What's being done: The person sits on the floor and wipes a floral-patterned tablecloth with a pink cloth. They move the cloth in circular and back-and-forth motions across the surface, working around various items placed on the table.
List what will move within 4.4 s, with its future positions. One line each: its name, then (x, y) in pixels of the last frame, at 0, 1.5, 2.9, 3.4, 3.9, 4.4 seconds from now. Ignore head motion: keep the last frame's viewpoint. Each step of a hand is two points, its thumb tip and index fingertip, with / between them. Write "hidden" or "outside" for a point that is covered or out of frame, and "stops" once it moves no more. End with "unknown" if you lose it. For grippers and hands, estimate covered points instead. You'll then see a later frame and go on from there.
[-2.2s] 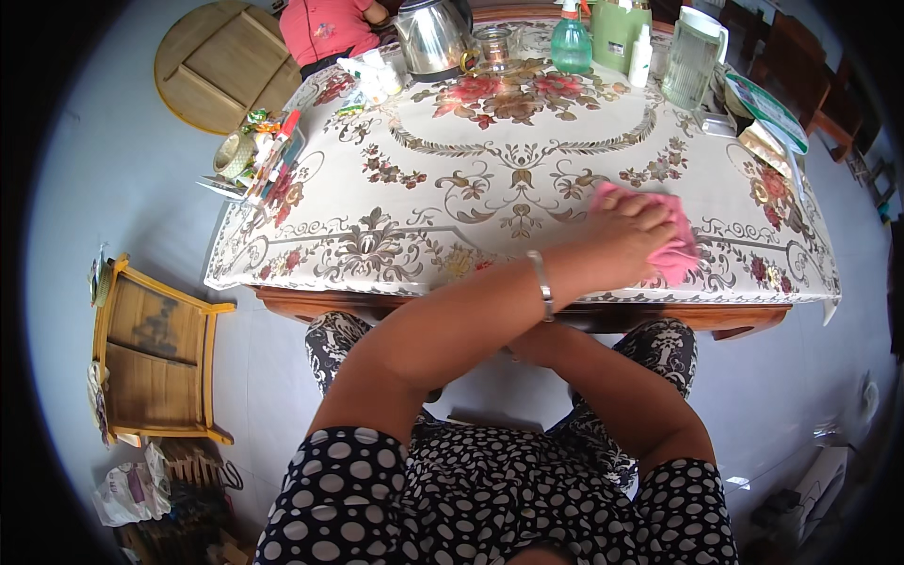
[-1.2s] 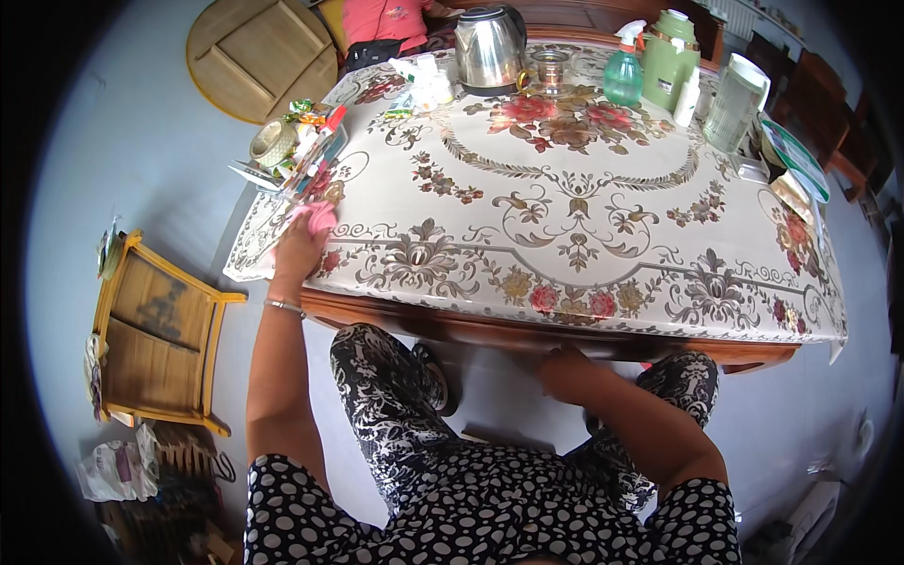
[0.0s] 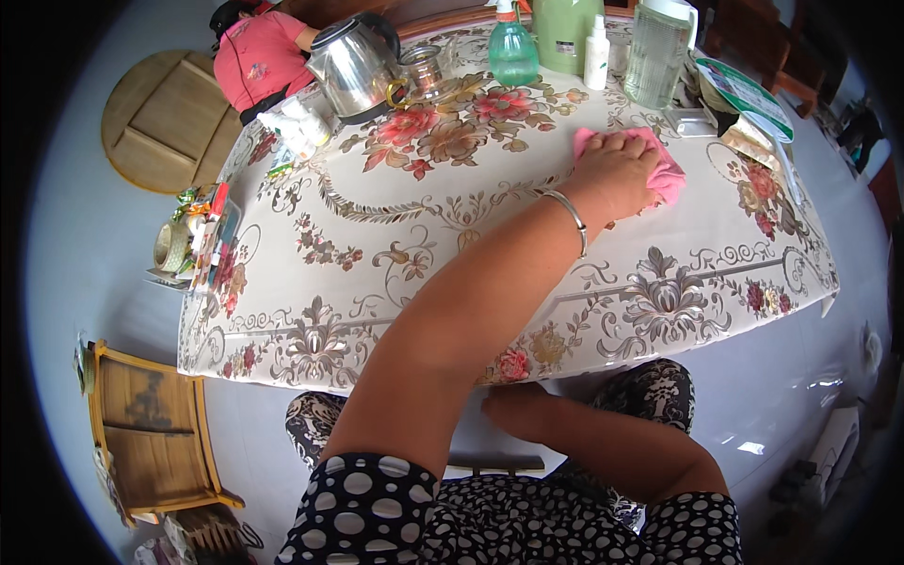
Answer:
pink cloth: (630, 162) (386, 209) (299, 248) (244, 307) (475, 284) (659, 299)
left hand: (652, 198)/(652, 149) (407, 230)/(387, 192) (312, 266)/(290, 240) (259, 318)/(237, 298) (489, 324)/(495, 269) (671, 346)/(686, 294)
right hand: (500, 411)/(502, 409) (504, 411)/(502, 406) (494, 399)/(483, 378) (509, 408)/(493, 381) (492, 417)/(469, 388) (491, 405)/(465, 373)

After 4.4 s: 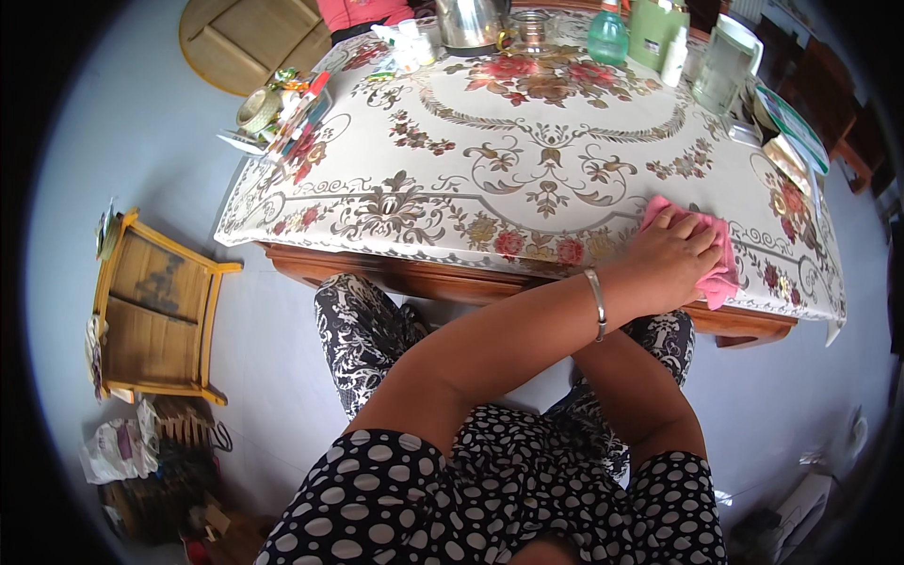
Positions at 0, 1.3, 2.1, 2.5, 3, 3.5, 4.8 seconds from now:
pink cloth: (692, 247) (414, 203) (665, 190) (461, 117) (308, 160) (446, 130) (664, 102)
left hand: (695, 292)/(714, 247) (420, 237)/(428, 187) (670, 227)/(685, 187) (475, 141)/(470, 108) (318, 172)/(304, 156) (460, 153)/(455, 119) (680, 126)/(678, 98)
right hand: (519, 326)/(502, 291) (509, 329)/(502, 304) (505, 312)/(506, 296) (516, 325)/(519, 313) (519, 327)/(517, 317) (513, 340)/(515, 340) (539, 360)/(540, 356)

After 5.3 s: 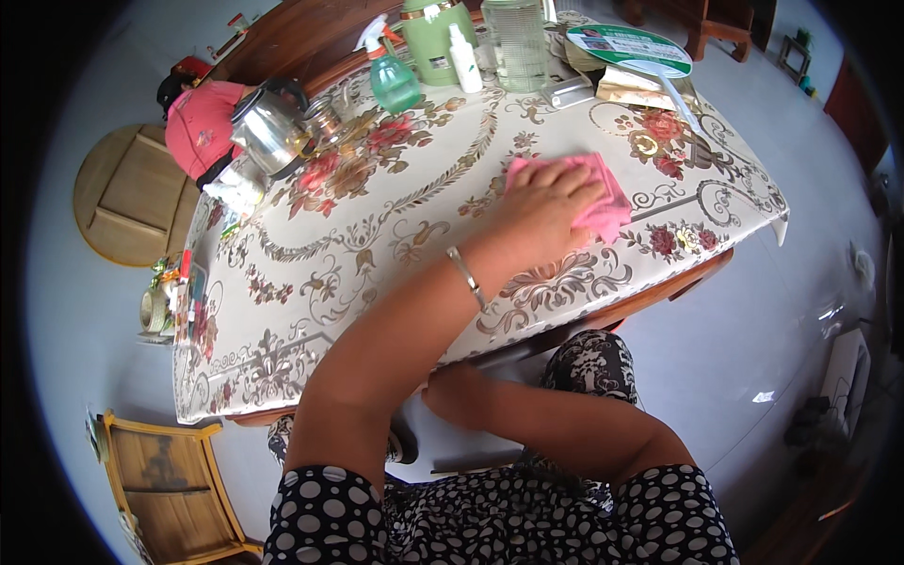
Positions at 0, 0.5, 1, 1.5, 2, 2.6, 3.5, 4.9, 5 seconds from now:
pink cloth: (572, 192) (354, 300) (279, 310) (537, 209) (576, 183) (283, 227) (444, 112) (457, 293) (457, 293)
left hand: (580, 231)/(595, 185) (370, 336)/(365, 288) (299, 328)/(280, 294) (552, 244)/(561, 193) (594, 212)/(595, 164) (309, 219)/(285, 209) (471, 119)/(452, 97) (381, 343)/(348, 279) (321, 351)/(283, 307)
right hand: (435, 398)/(436, 391) (442, 384)/(437, 377) (464, 415)/(463, 408) (434, 417)/(429, 414) (422, 393)/(419, 389) (451, 410)/(451, 404) (454, 435)/(456, 430) (438, 436)/(414, 408) (455, 383)/(428, 330)

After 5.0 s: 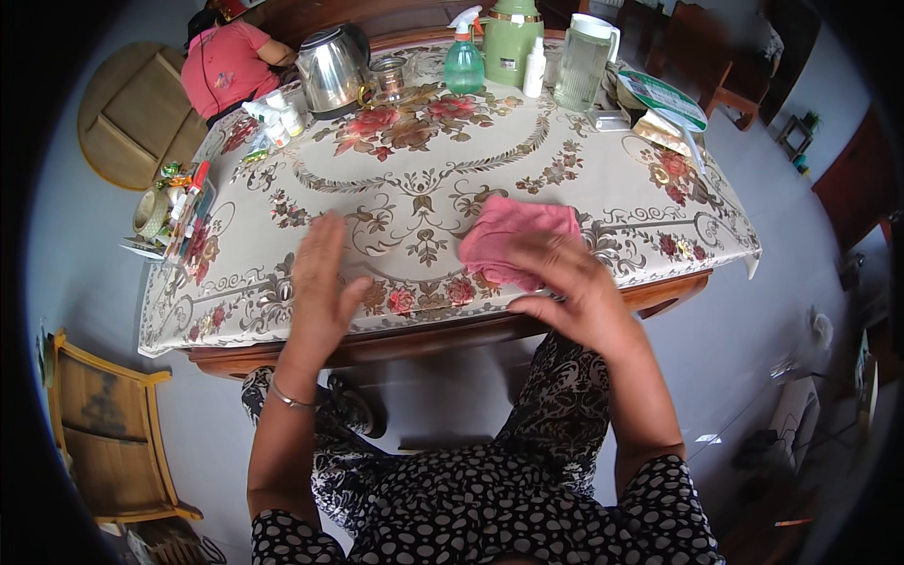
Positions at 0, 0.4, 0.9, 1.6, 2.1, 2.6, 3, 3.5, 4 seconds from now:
pink cloth: (521, 240) (506, 180) (544, 123) (612, 164) (718, 203) (737, 210) (708, 202) (587, 202) (646, 154)
left hand: (364, 277)/(342, 221) (305, 265)/(279, 233) (306, 271)/(282, 239) (301, 270)/(283, 241) (294, 271)/(280, 243) (282, 273)/(275, 259) (294, 269)/(285, 253) stops
right hand: (513, 317)/(506, 262) (492, 213)/(486, 174) (512, 135)/(528, 110) (599, 175)/(603, 151) (706, 204)/(721, 194) (724, 205)/(739, 199) (693, 200)/(708, 191) (577, 223)/(576, 191) (631, 156)/(643, 142)

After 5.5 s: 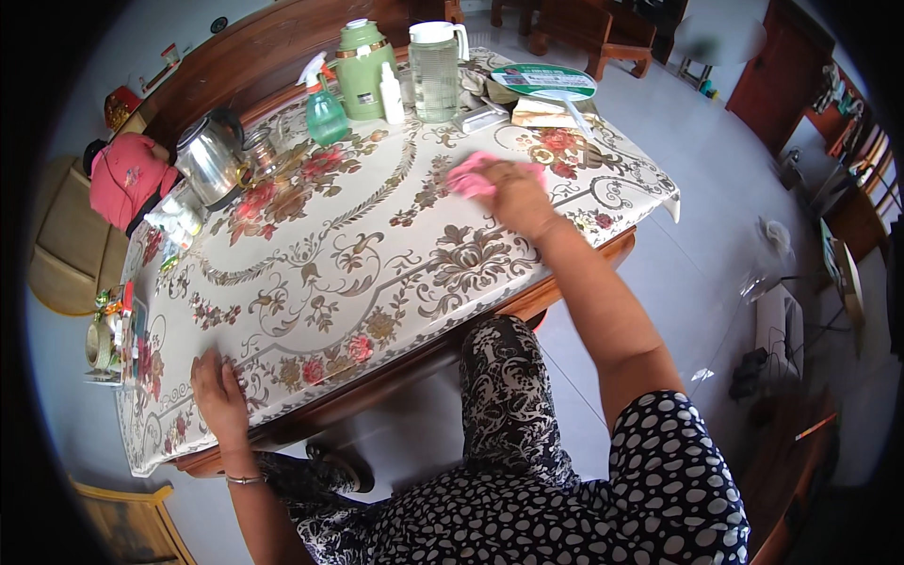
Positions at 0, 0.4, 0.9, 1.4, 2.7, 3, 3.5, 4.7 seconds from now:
pink cloth: (490, 175) (638, 163) (624, 164) (383, 272) (633, 190) (660, 178) (574, 238) (557, 163)
right hand: (480, 196)/(480, 170) (620, 164)/(636, 155) (609, 165)/(621, 154) (382, 309)/(360, 276) (640, 210)/(637, 177) (660, 199)/(664, 169) (578, 260)/(565, 235) (539, 180)/(559, 156)

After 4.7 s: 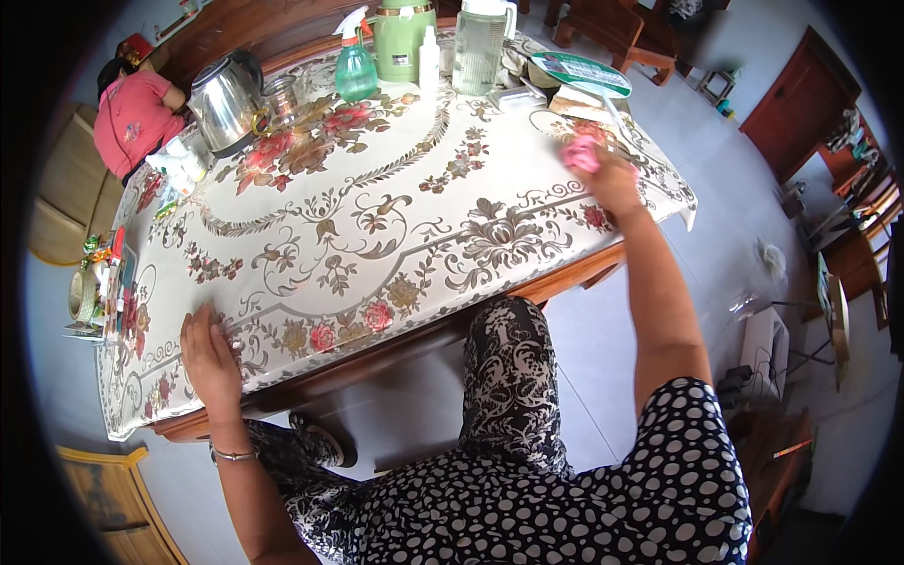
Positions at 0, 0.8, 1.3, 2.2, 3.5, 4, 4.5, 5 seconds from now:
pink cloth: (588, 155) (483, 139) (425, 156) (488, 136) (461, 135) (277, 281) (540, 143) (671, 173)
right hand: (569, 169)/(590, 149) (457, 155)/(473, 124) (413, 185)/(407, 149) (478, 154)/(481, 126) (440, 153)/(450, 121) (284, 314)/(254, 287) (525, 154)/(534, 132) (658, 173)/(674, 163)

